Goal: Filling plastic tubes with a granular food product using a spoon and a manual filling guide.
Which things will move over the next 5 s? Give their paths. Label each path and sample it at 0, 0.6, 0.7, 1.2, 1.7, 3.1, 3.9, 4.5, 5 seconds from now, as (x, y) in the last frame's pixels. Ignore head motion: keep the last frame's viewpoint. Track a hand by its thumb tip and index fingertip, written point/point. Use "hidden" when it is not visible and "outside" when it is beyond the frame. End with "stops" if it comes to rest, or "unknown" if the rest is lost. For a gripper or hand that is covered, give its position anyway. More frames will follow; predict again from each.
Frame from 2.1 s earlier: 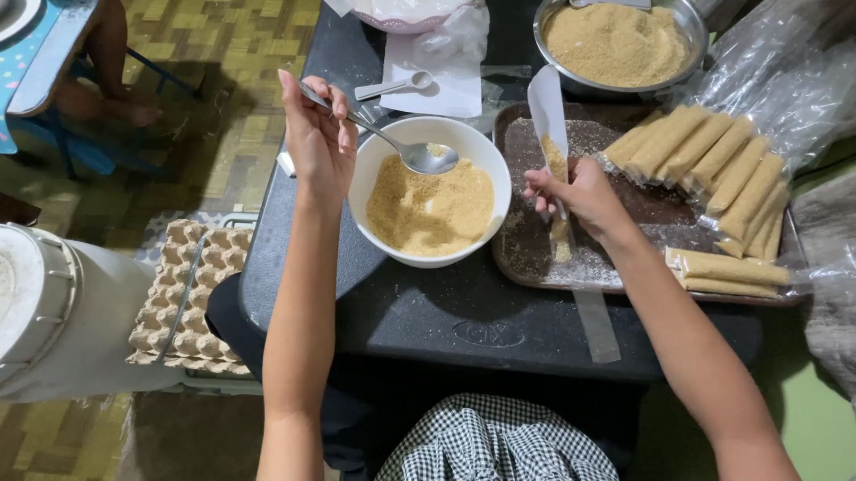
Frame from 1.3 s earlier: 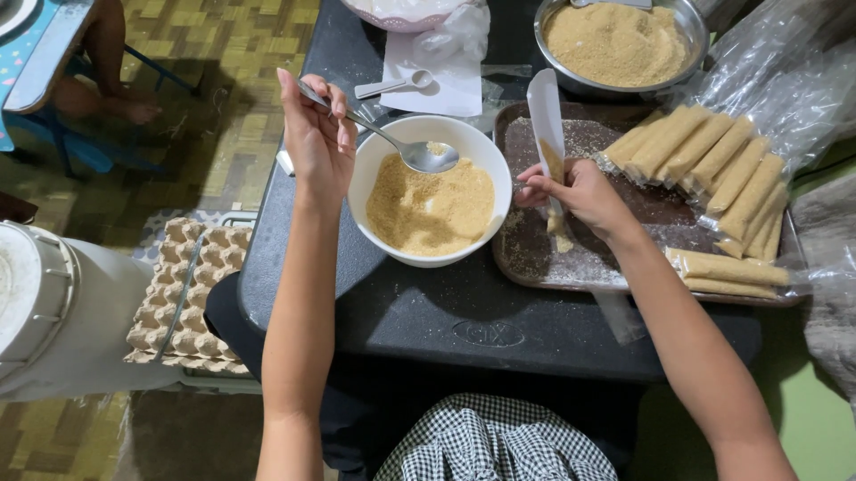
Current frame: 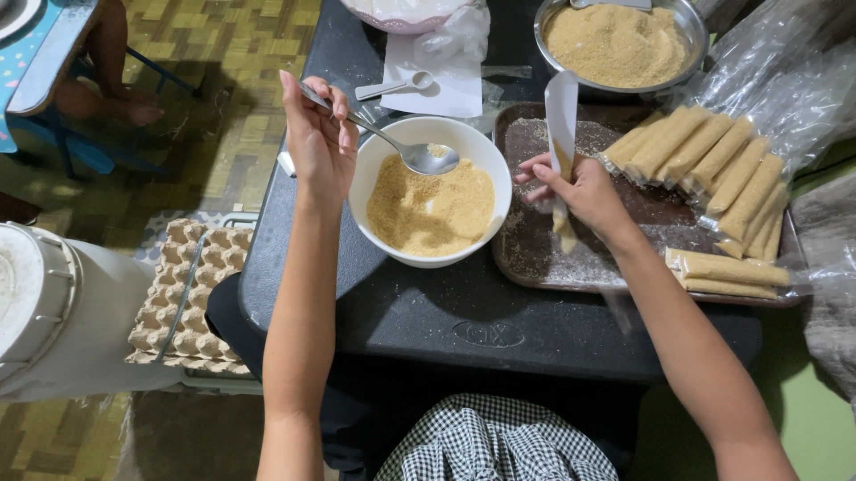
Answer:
metal spoon: (388, 138) (388, 138) (387, 139) (389, 138) (383, 137) (384, 141) (391, 150) (390, 157) (388, 141)
white paper funnel: (562, 124) (564, 122) (560, 124) (577, 128) (596, 126) (552, 54) (473, 119) (469, 132) (503, 124)
clear plastic tube with tan powder: (566, 232) (568, 234) (571, 234) (569, 233) (569, 227) (586, 206) (554, 223) (535, 235) (561, 229)
left hand: (285, 76)/(327, 98) (284, 77)/(327, 98) (286, 76)/(327, 97) (285, 77)/(328, 98) (281, 77)/(323, 97) (278, 78)/(321, 99) (305, 78)/(351, 108) (316, 80)/(364, 113) (324, 90)/(371, 111)
right hand: (533, 171)/(524, 169) (536, 165)/(525, 167) (538, 168)/(524, 171) (539, 171)/(551, 185) (559, 151)/(560, 178) (544, 125)/(529, 87) (485, 158)/(481, 165) (474, 175)/(468, 173) (519, 154)/(508, 159)

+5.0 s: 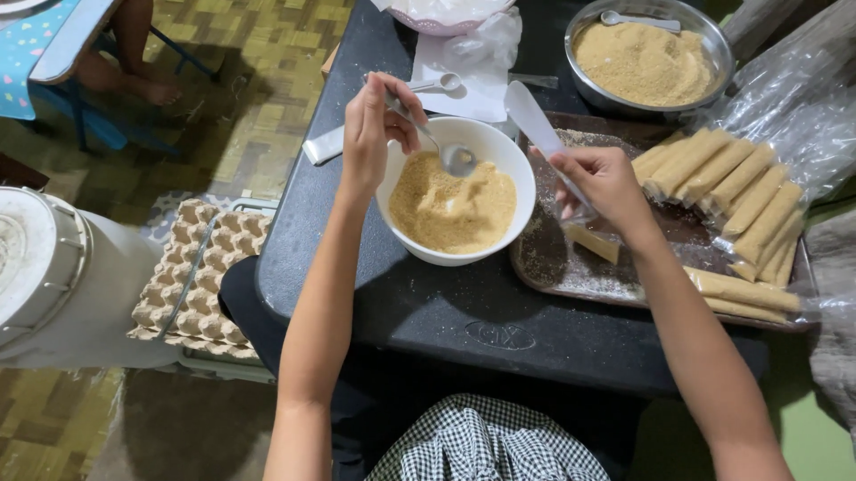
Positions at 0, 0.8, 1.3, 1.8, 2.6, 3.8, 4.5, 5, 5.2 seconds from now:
metal spoon: (428, 135) (445, 174) (423, 145) (434, 146) (424, 136) (427, 144) (433, 132) (408, 129) (408, 128)
white paper funnel: (538, 130) (505, 160) (496, 168) (500, 172) (508, 165) (502, 165) (514, 170) (516, 156) (514, 156)
left hand: (374, 80)/(413, 105) (406, 93)/(437, 129) (334, 71)/(374, 97) (359, 74)/(394, 104) (327, 72)/(372, 100) (332, 81)/(374, 106) (337, 78)/(376, 98) (311, 78)/(348, 93) (311, 78)/(349, 92)
right hand: (552, 159)/(538, 164) (539, 174)/(523, 163) (531, 186)/(518, 183) (532, 189)/(521, 201) (537, 183)/(522, 197) (535, 189)/(535, 217) (537, 184)/(529, 210) (543, 170)/(514, 185) (541, 171)/(513, 184)

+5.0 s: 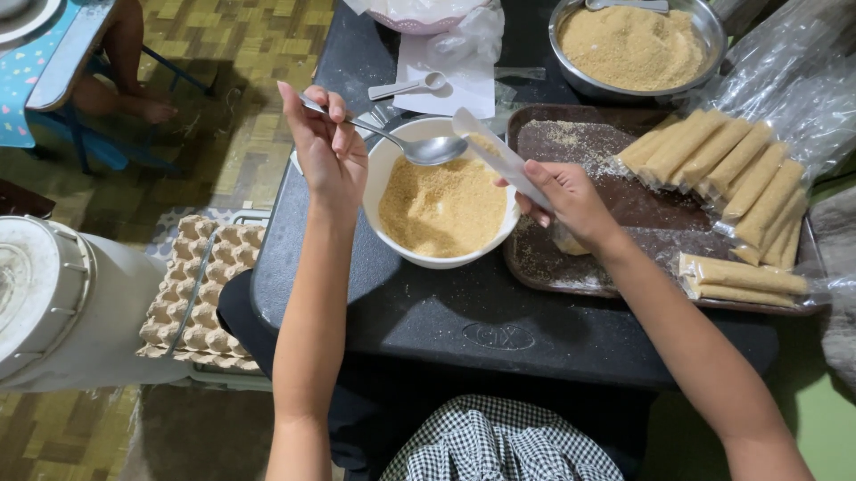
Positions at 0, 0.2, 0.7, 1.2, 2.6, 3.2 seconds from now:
metal spoon: (387, 135) (386, 135) (388, 136) (400, 145) (399, 143) (409, 168)
white paper funnel: (499, 155) (498, 155) (495, 153) (522, 130) (686, 49) (750, 69)
clear plastic tube with tan powder: (568, 240) (567, 240) (565, 240) (566, 234) (613, 199) (655, 198)
left hand: (284, 91)/(322, 104) (283, 91)/(323, 103) (280, 90)/(321, 101) (298, 84)/(353, 112) (331, 89)/(373, 116) (358, 90)/(397, 119)
right hand: (527, 168)/(500, 184) (525, 169)/(499, 183) (523, 174)/(509, 195) (550, 157)/(519, 159) (681, 105)/(636, 99) (699, 122)/(724, 80)

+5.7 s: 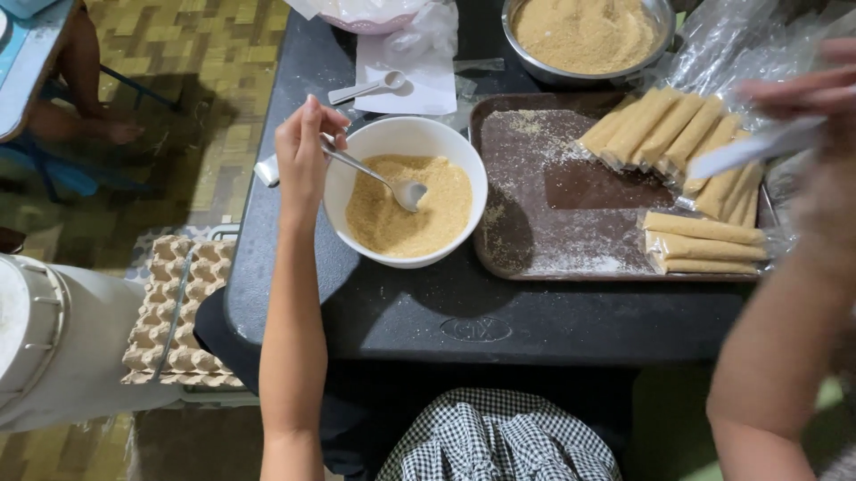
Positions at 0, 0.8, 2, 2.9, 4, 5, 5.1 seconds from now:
white paper funnel: (756, 147) (579, 126) (592, 128) (661, 110) (563, 31) (553, 29) (553, 30)
clear plastic tube: hidden hidden hidden (608, 79) (611, 188) (510, 183) (510, 184)
left hand: (311, 98)/(349, 123) (276, 102)/(298, 102) (454, 110)/(439, 92) (632, 0)/(623, 9) (578, 58)/(571, 69) (543, 91)/(534, 100) (545, 90)/(538, 105)
right hand: (794, 80)/(781, 54) (549, 127)/(539, 118) (569, 134)/(558, 135) (616, 101)/(615, 95) (564, 143)/(576, 85) (581, 161)/(535, 126) (578, 160)/(535, 119)

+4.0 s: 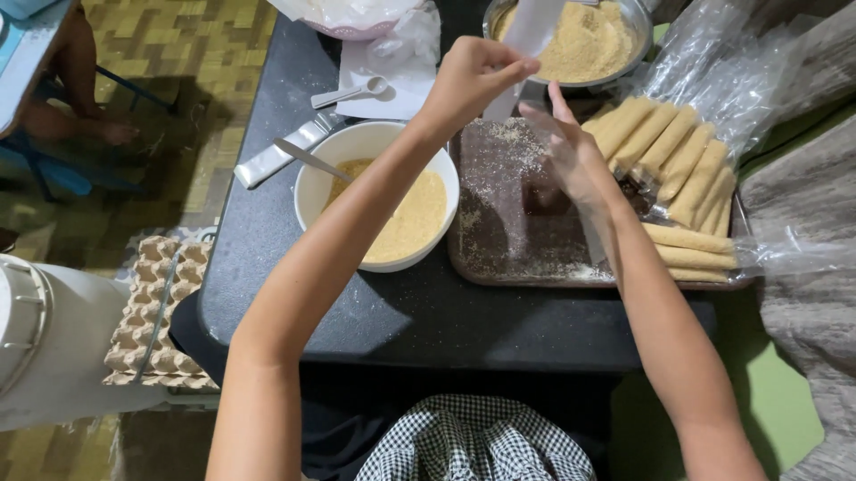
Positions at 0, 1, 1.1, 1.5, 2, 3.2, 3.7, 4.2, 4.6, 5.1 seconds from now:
white paper funnel: (527, 37) (520, 36) (520, 36) (557, 66) (498, 42) (426, 57) (423, 67) (404, 91) (413, 101) (412, 104)
clear plastic tube: (578, 194) (481, 188) (480, 188) (493, 197) (508, 177) (510, 210) (515, 208) stops
left hand: (541, 65)/(537, 75) (512, 97)/(503, 106) (513, 96)/(507, 110) (537, 132)/(526, 127) (476, 111)/(472, 45) (460, 89)/(454, 63) (465, 100)/(455, 78) (453, 94)/(445, 85) (461, 107)/(453, 101) (457, 111)/(447, 109)
right hand: (533, 148)/(543, 91) (552, 167)/(506, 132) (549, 166)/(505, 125) (535, 133)/(539, 122) (540, 132)/(541, 128) (503, 165)/(507, 146) (507, 157)/(509, 142) (513, 150)/(516, 137) stops

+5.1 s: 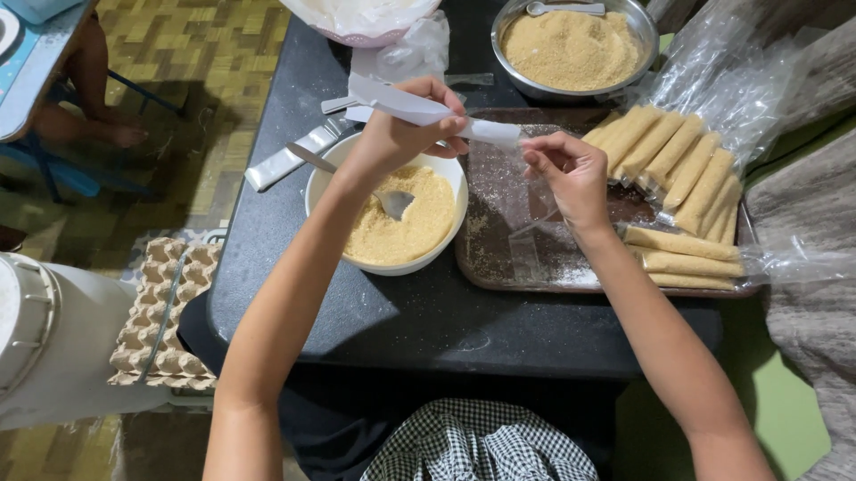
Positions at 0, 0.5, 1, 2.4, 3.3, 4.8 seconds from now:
metal spoon: (334, 170) (334, 170) (334, 170) (334, 170) (377, 174) (356, 168)
white paper funnel: (425, 112) (430, 124) (441, 120) (458, 123) (443, 150) (425, 184)
clear plastic tube: (526, 214) (533, 214) (537, 224) (531, 228) (528, 237) (510, 251)
left hand: (469, 119)/(459, 117) (476, 132)/(476, 127) (495, 154)/(491, 142) (312, 87)/(316, 70) (356, 102)/(367, 134) (263, 101)/(302, 121)
right hand: (524, 156)/(525, 143) (526, 152)/(527, 144) (517, 164)/(512, 152) (508, 170)/(500, 157) (492, 185)/(489, 172) (478, 208)/(471, 194)

